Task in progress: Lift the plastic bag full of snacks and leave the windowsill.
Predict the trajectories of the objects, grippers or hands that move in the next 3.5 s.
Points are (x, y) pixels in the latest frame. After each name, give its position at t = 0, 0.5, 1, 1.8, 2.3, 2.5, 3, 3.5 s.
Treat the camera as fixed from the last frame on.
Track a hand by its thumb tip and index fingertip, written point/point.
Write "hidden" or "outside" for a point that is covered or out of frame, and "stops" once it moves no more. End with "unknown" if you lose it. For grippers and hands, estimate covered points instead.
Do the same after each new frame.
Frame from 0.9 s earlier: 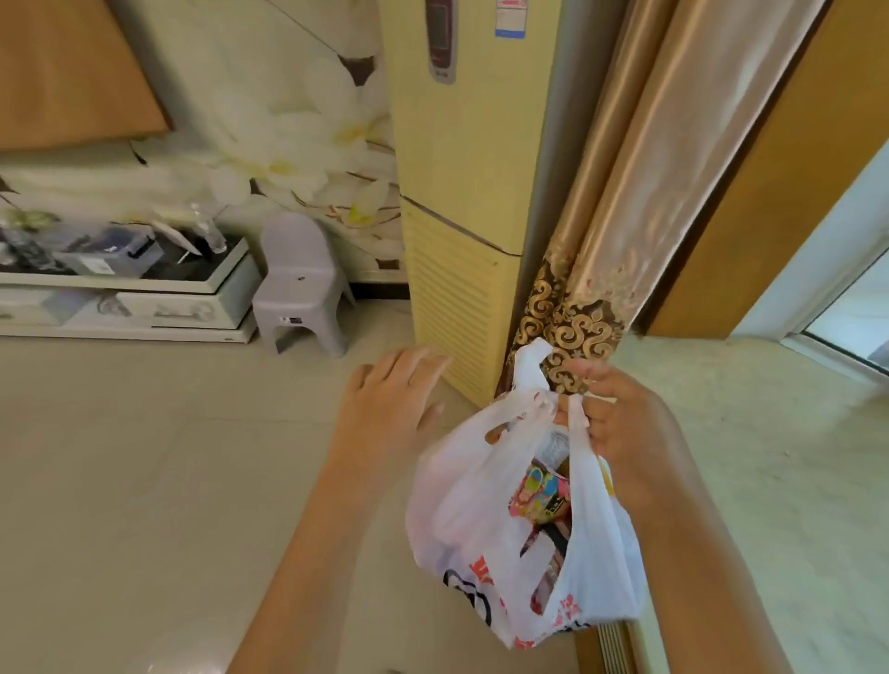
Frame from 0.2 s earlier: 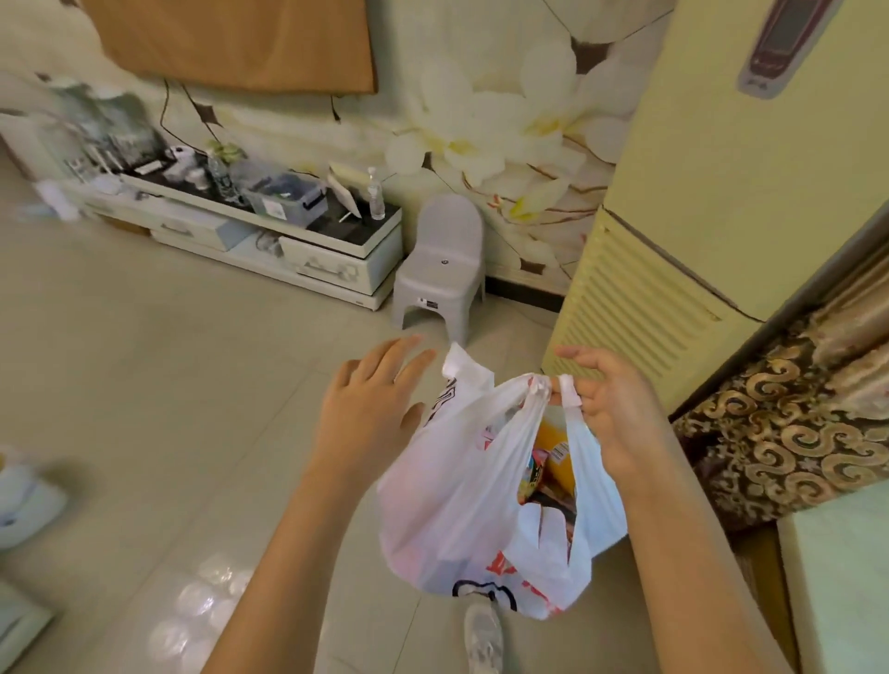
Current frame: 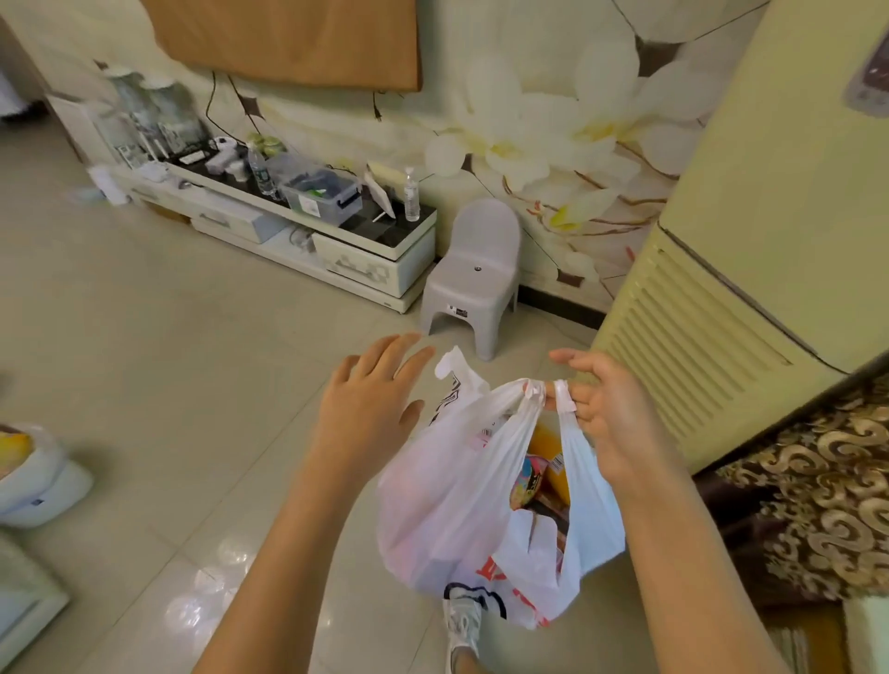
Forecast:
white plastic bag of snacks: (497, 503) (470, 294) (447, 185) (467, 145) (466, 165) (465, 170) (467, 181) (470, 193)
left hand: (411, 412)/(423, 355) (409, 281)/(414, 239) (410, 186)/(419, 155) (455, 157)/(462, 142) (460, 173)/(469, 160) (463, 184)/(473, 170) (469, 187)/(477, 175) (471, 193)/(479, 182)
right hand: (563, 361)/(542, 357) (502, 228)/(489, 228) (486, 143)/(477, 146) (482, 133)/(480, 139) (480, 157)/(477, 161) (479, 163)/(477, 164) (482, 174)/(481, 176) (483, 189)/(485, 188)

